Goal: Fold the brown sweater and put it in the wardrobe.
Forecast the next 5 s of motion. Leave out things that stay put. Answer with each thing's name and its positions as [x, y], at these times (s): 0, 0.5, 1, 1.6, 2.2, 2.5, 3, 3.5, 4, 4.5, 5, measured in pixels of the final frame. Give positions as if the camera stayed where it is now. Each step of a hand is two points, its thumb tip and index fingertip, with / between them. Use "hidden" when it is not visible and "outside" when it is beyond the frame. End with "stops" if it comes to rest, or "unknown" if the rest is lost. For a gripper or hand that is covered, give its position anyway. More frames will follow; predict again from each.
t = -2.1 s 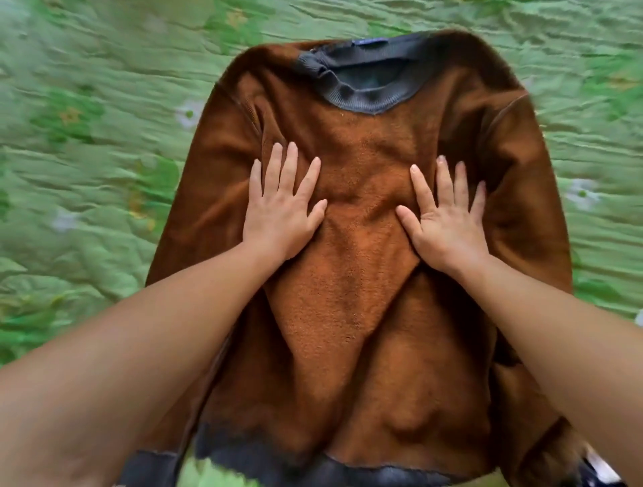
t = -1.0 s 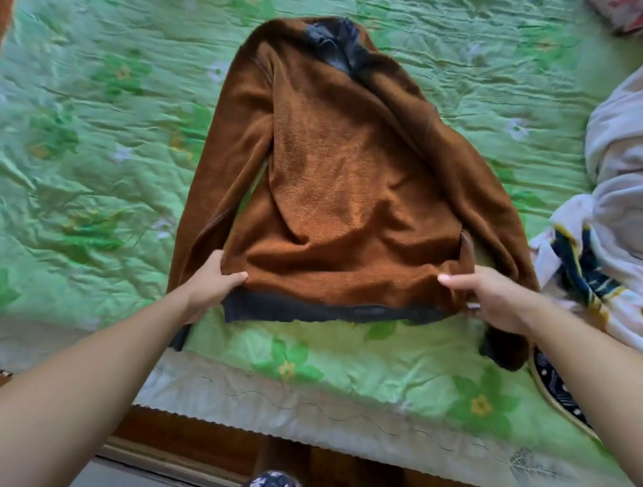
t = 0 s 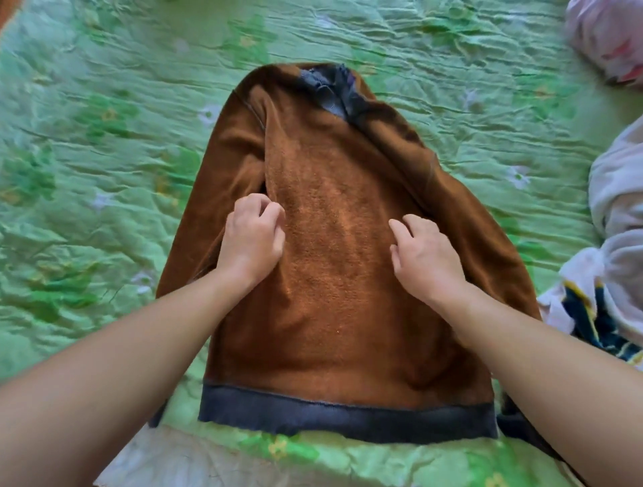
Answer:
brown sweater with grey trim: [344, 251] [356, 244] [356, 227] [351, 215] [348, 210] [353, 212] [352, 237] [373, 230] [371, 227] [371, 225] [373, 234]
left hand: [275, 227]/[277, 220] [284, 119]/[276, 111] [259, 90]/[250, 94] [272, 86]/[265, 74] [266, 100]/[255, 72] [187, 220]/[182, 213] [189, 274]/[200, 262] [326, 329]/[344, 305] [281, 244]/[283, 237] [256, 190]/[258, 187] [259, 171]/[259, 157]
right hand: [393, 247]/[395, 221] [435, 131]/[451, 114] [427, 121]/[417, 138] [438, 101]/[450, 66] [387, 111]/[398, 80] [273, 216]/[268, 190] [203, 290]/[198, 297] [359, 324]/[350, 332] [395, 343]/[386, 352] [367, 344]/[377, 334] [265, 143]/[285, 145]

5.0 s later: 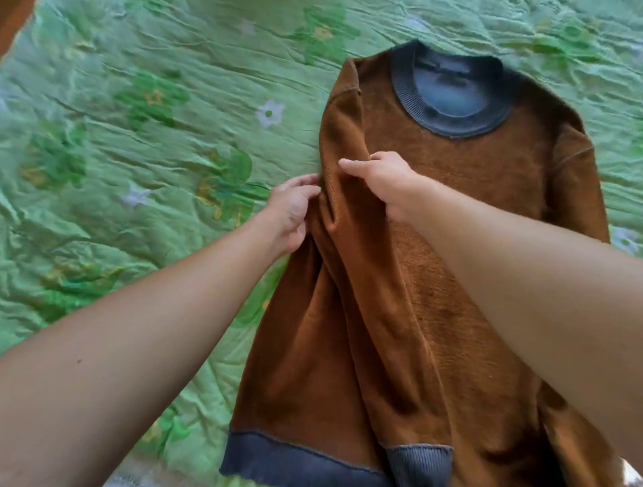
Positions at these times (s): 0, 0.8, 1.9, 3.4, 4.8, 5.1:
brown sweater with grey trim: [432, 276] [421, 262] [423, 266] [436, 288] [405, 268] [400, 266]
left hand: [321, 192]/[323, 175] [275, 187]/[265, 170] [384, 400]/[374, 379] outside/[547, 439] [374, 440]/[388, 396] [416, 381]/[403, 354]
right hand: [336, 162]/[353, 163] [334, 97]/[340, 85] [407, 444]/[393, 419] outside [436, 451]/[440, 454] [480, 387]/[478, 380]

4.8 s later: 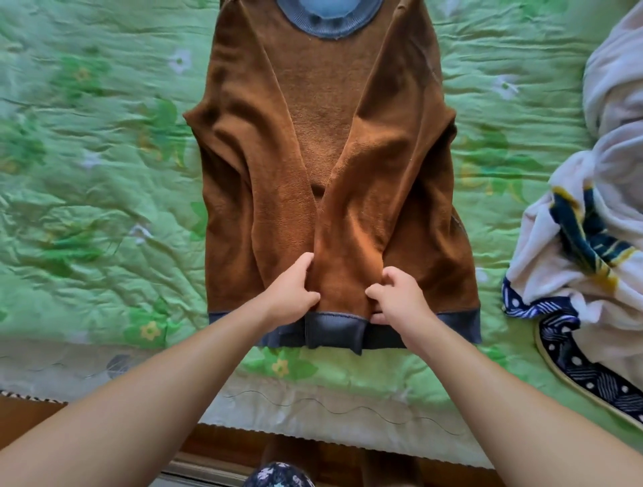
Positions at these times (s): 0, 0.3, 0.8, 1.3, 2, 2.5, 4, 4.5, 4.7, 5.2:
brown sweater with grey trim: [330, 166] [328, 163] [336, 174] [341, 147] [352, 165] [339, 164] [328, 115] [333, 106] [335, 102] [337, 149]
left hand: [319, 294]/[326, 261] [338, 238]/[328, 224] [382, 95]/[383, 64] [399, 34]/[418, 13] [387, 123]/[389, 88] [327, 325]/[334, 281] [236, 155]/[264, 152] [312, 202]/[310, 144] [307, 204]/[311, 145] [282, 233]/[295, 205]
right hand: [372, 292]/[373, 292] [390, 230]/[397, 232] [444, 142]/[444, 129] [439, 136]/[434, 114] [449, 123]/[451, 117] [389, 294]/[378, 273] [411, 165]/[396, 148] [378, 200]/[368, 149] [389, 189]/[377, 156] [390, 219]/[374, 207]

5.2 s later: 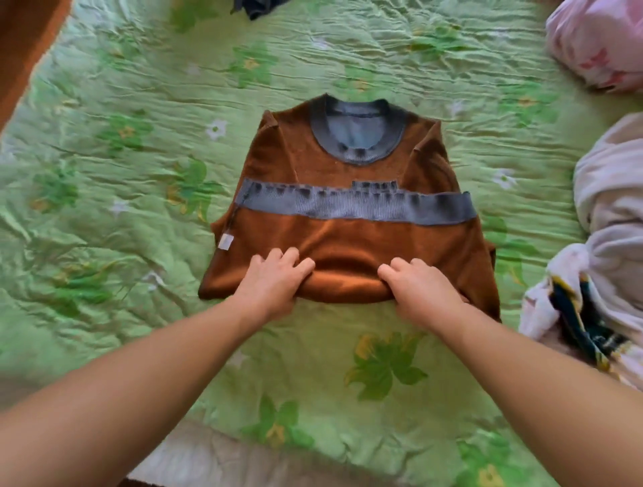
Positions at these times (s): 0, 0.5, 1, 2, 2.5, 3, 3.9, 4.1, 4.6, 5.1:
brown sweater with grey trim: [352, 221] [352, 288] [349, 296] [348, 281] [349, 258] [349, 250] [354, 252] [352, 250] [363, 242] [356, 241]
left hand: [292, 294]/[307, 268] [303, 279]/[304, 243] [273, 286]/[278, 274] [295, 281]/[291, 261] [303, 222]/[307, 166] [302, 200]/[315, 169] [294, 262]/[296, 221] [281, 235]/[288, 224] [283, 201]/[284, 199] [304, 197]/[310, 177]
right hand: [398, 291]/[383, 278] [400, 285]/[408, 252] [434, 304]/[432, 297] [408, 293]/[418, 278] [409, 233]/[410, 165] [411, 206]/[396, 180] [419, 282]/[414, 242] [444, 232]/[439, 226] [438, 163]/[447, 146] [406, 171]/[419, 155]

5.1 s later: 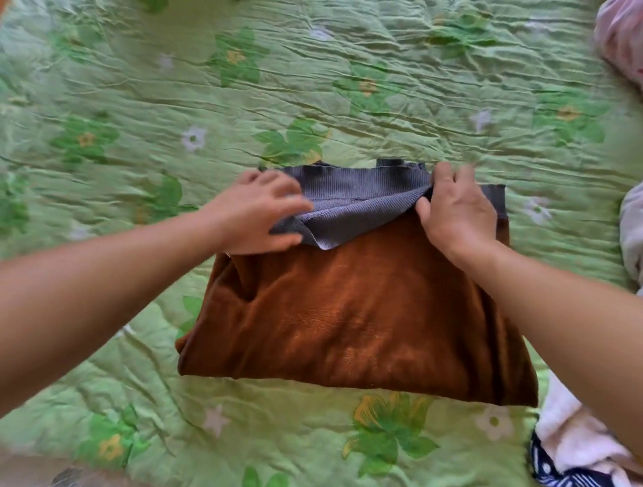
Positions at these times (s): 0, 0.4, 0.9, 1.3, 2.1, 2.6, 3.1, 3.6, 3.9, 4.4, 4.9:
brown sweater with grey trim: [360, 286] [359, 285] [355, 282] [332, 294] [386, 311] [427, 291] [425, 297] [368, 309] [358, 317] [357, 308] [358, 310]
left hand: [297, 234]/[305, 208] [242, 162]/[233, 146] [279, 251]/[247, 206] [231, 351]/[213, 337] [342, 405]/[334, 356] [482, 431]/[501, 383] [409, 372]/[402, 372] [270, 275]/[257, 263] [306, 304]/[297, 254] [320, 304]/[312, 256] [286, 308]/[274, 271]
right hand: [421, 200]/[438, 182] [412, 191]/[419, 192] [370, 256]/[381, 212] [200, 249]/[217, 230] [378, 207]/[348, 206] [489, 276]/[477, 255] [405, 223]/[437, 174] [442, 281]/[453, 276] [383, 321]/[414, 268] [386, 306]/[405, 257] [432, 306]/[462, 284]

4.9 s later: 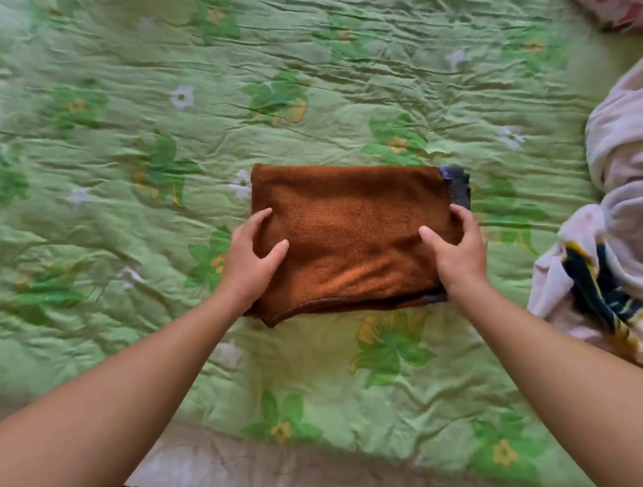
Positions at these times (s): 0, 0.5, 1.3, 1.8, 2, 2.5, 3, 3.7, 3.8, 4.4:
brown sweater with grey trim: [354, 239] [394, 265] hidden hidden hidden hidden hidden hidden hidden hidden
left hand: [286, 242]/[272, 210] [291, 226]/[294, 180] unknown
right hand: [421, 229]/[447, 208] [505, 258]/[500, 209] unknown

